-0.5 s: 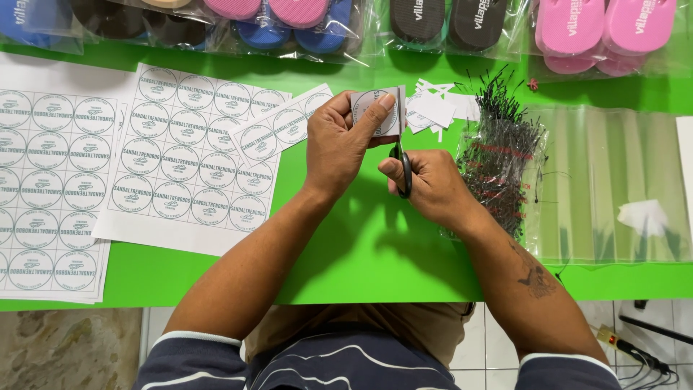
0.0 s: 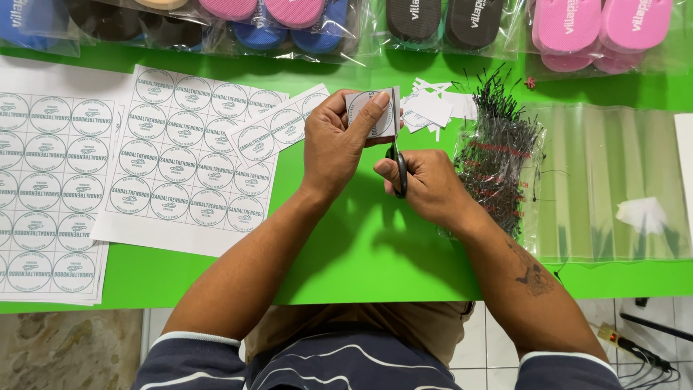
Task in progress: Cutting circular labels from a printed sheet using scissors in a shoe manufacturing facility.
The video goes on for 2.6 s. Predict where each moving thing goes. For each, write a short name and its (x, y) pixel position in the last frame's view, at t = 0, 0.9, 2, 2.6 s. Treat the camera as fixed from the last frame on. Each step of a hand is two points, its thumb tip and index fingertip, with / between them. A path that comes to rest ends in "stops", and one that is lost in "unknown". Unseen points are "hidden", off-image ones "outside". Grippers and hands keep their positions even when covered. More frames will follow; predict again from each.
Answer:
black-handled scissors: (396, 154) (401, 152) (400, 150) (457, 122)
left hand: (387, 94)/(381, 103) (388, 105)/(381, 111) (393, 100)/(387, 107) (395, 106)/(393, 104)
right hand: (376, 156)/(388, 191) (380, 154)/(387, 187) (378, 152)/(392, 190) (404, 126)/(414, 125)

